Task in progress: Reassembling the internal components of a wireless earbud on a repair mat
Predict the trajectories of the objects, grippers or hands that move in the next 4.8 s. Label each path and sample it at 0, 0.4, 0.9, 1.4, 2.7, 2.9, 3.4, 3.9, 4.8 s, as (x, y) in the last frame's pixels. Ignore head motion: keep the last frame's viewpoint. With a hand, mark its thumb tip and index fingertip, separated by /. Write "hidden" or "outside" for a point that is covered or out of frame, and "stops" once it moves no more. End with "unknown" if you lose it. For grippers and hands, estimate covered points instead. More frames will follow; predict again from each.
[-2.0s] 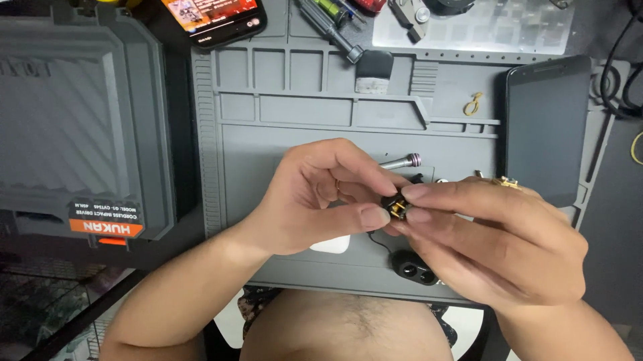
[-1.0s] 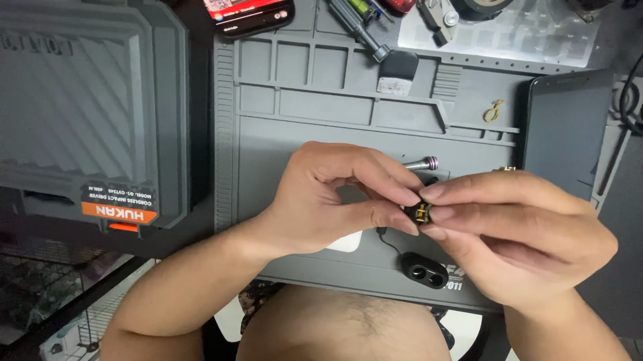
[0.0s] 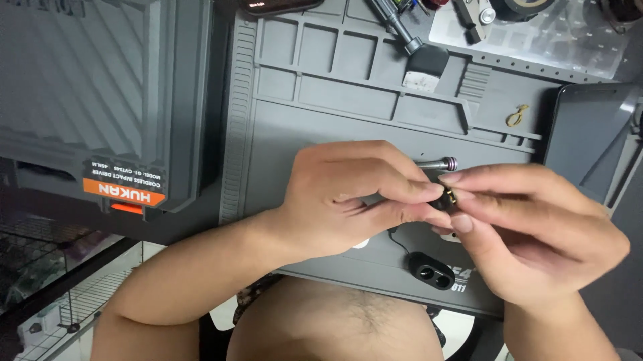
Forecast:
black earbud body with circuit board: (446, 200) (448, 192) (457, 184) (452, 184) (454, 194) (453, 197) (457, 189) (454, 185) (461, 174)
left hand: (433, 212)/(429, 200) (448, 211)/(433, 194) (451, 207)/(446, 186) (443, 205)/(428, 189) (434, 187)/(445, 182) (433, 188)/(443, 183) (447, 207)/(448, 174) (440, 195)/(445, 176) (445, 185)/(461, 154)
right hand: (459, 207)/(466, 196) (468, 197)/(459, 184) (476, 178)/(463, 171) (474, 181)/(457, 175) (458, 197)/(473, 188) (462, 198)/(470, 191) (468, 194)/(473, 174) (462, 196)/(471, 179) (486, 180)/(480, 169)

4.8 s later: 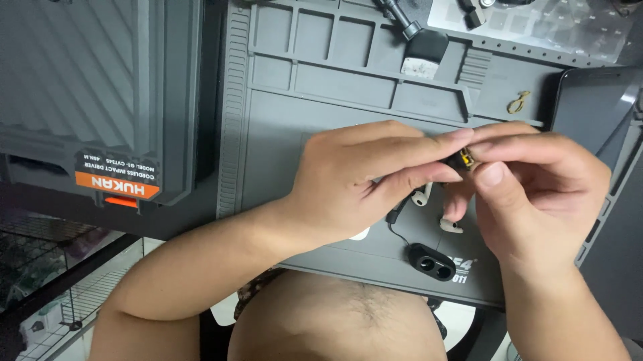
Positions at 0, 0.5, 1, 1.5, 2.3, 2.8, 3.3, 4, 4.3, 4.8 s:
black earbud body with circuit board: (461, 161) (456, 161) (451, 149) (455, 174) (446, 219) (446, 238) (452, 234) (455, 221) (457, 221) (414, 117)
left hand: (445, 174)/(461, 140) (450, 177)/(474, 137) (440, 159)/(471, 116) (444, 184)/(473, 152) (445, 241)/(448, 205) (444, 249)/(452, 227) (455, 230)/(475, 218) (417, 198)/(479, 208) (421, 201)/(478, 207) (403, 120)/(432, 105)
right hand: (487, 168)/(481, 156) (462, 169)/(501, 156) (486, 159)/(498, 143) (463, 173)/(484, 173) (472, 208)/(462, 205) (457, 244)/(460, 225) (457, 238)/(466, 193) (463, 211)/(469, 179) (463, 201)/(468, 177) (527, 129)/(503, 118)

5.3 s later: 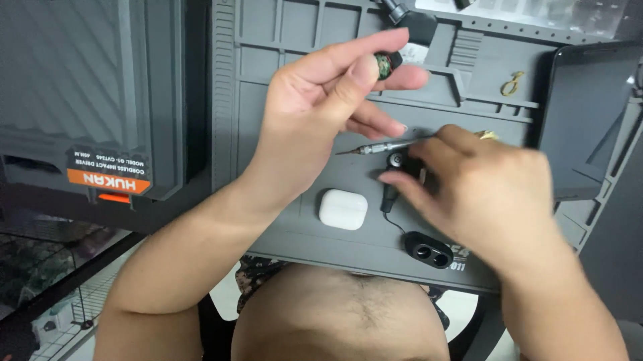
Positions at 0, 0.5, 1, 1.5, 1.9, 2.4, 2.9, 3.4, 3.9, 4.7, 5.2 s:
black earbud body with circuit board: (386, 64) (429, 134) (441, 171) (445, 160) (439, 172) (436, 182) (440, 156) (436, 152) (433, 156) (429, 159) (441, 158)
round silver and black earbud cap: (396, 160) (474, 165) (448, 175) (454, 170) (451, 178) (449, 178) (454, 152) (457, 157) (446, 162) (442, 160) (454, 155)
left hand: (370, 63)/(404, 38) (418, 139)/(443, 118) (432, 168)/(453, 147) (428, 162)/(447, 156) (426, 168)/(444, 167) (452, 190)/(439, 166) (429, 157)/(437, 140) (421, 154)/(434, 134) (420, 155)/(433, 141) (418, 151)/(406, 144) (410, 147)/(446, 133)
right hand: (385, 176)/(422, 158) (480, 182)/(463, 157) (456, 173)/(472, 152) (445, 180)/(468, 153) (447, 192)/(468, 161) (452, 188)/(458, 160) (460, 161)/(463, 139) (454, 167)/(476, 140) (447, 162)/(466, 146) (441, 171)/(453, 148) (465, 162)/(462, 143)

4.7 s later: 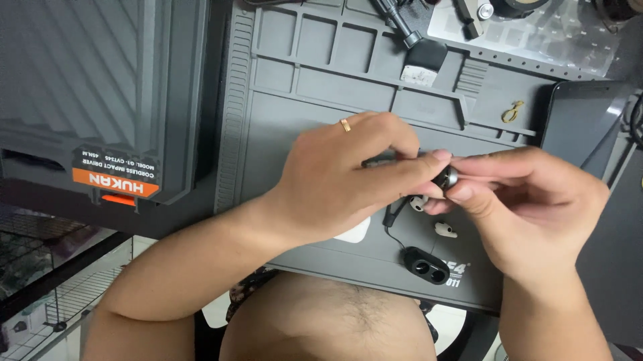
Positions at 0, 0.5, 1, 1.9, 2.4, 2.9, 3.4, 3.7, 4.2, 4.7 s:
black earbud body with circuit board: (440, 178) (450, 177) (452, 172) (444, 174) (451, 180) (448, 184) (452, 189) (456, 187) (446, 210) (445, 214)
round silver and black earbud cap: (450, 178) (463, 174) (465, 170) (459, 174) (467, 180) (458, 182) (460, 187) (467, 185) (457, 210) (455, 216)
left hand: (429, 169)/(419, 163) (418, 164)/(459, 155) (426, 169)/(460, 154) (437, 180)/(458, 155) (433, 181)/(458, 164) (426, 173)/(451, 163) (435, 182)/(458, 172) (444, 186)/(465, 169) (443, 217)/(442, 195) (428, 206)/(422, 211)
right hand: (448, 189)/(459, 167) (473, 183)/(469, 163) (472, 182)/(467, 152) (462, 187)/(461, 157) (467, 192)/(474, 160) (456, 192)/(468, 166) (460, 190)/(471, 173) (465, 194)/(472, 173) (460, 226)/(446, 136) (459, 220)/(422, 172)

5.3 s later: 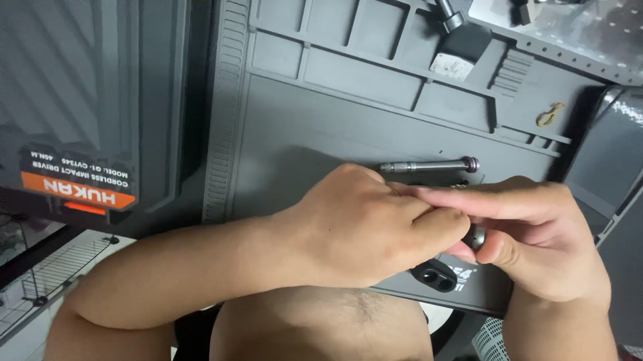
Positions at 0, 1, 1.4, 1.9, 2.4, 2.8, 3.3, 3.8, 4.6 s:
black earbud body with circuit board: (468, 237) (500, 198) (500, 196) (489, 192) (479, 197) (476, 197) (484, 202) (477, 221) (491, 219)
round silver and black earbud cap: (478, 238) (515, 196) (516, 197) (507, 196) (496, 203) (494, 205) (500, 207) (489, 231) (505, 226)
left hand: (430, 223)/(411, 237) (499, 201)/(479, 232) (497, 208)/(477, 230) (482, 219)/(453, 210) (472, 217)/(451, 204) (467, 219)/(446, 207) (470, 225)/(454, 212) (464, 233)/(443, 248) (479, 233)/(440, 254)
right hand: (483, 247)/(427, 192) (522, 209)/(501, 167) (506, 196)/(506, 162) (497, 195)/(502, 162) (492, 203)/(505, 166) (489, 207)/(506, 163) (499, 214)/(506, 166) (486, 234)/(485, 197) (504, 237)/(510, 185)

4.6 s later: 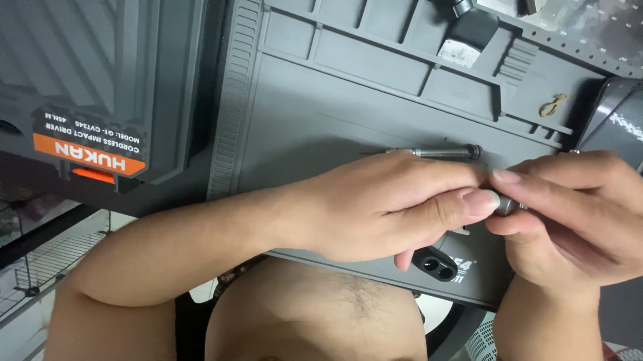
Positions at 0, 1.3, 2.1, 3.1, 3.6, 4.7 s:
black earbud body with circuit board: (492, 200) (491, 216) (477, 235) (501, 195) (500, 188) (504, 203)
round silver and black earbud cap: (506, 206) (497, 222) (483, 242) (519, 204) (516, 195) (520, 208)
left hand: (483, 202)/(444, 232) (487, 206)/(459, 226) (484, 222)/(436, 245) (486, 193)/(491, 191) (486, 189)/(491, 177) (495, 175)/(516, 173)
right hand: (504, 220)/(511, 172) (478, 226)/(507, 174) (451, 240)/(488, 214) (500, 215)/(527, 179) (506, 201)/(527, 171) (497, 208)/(526, 190)

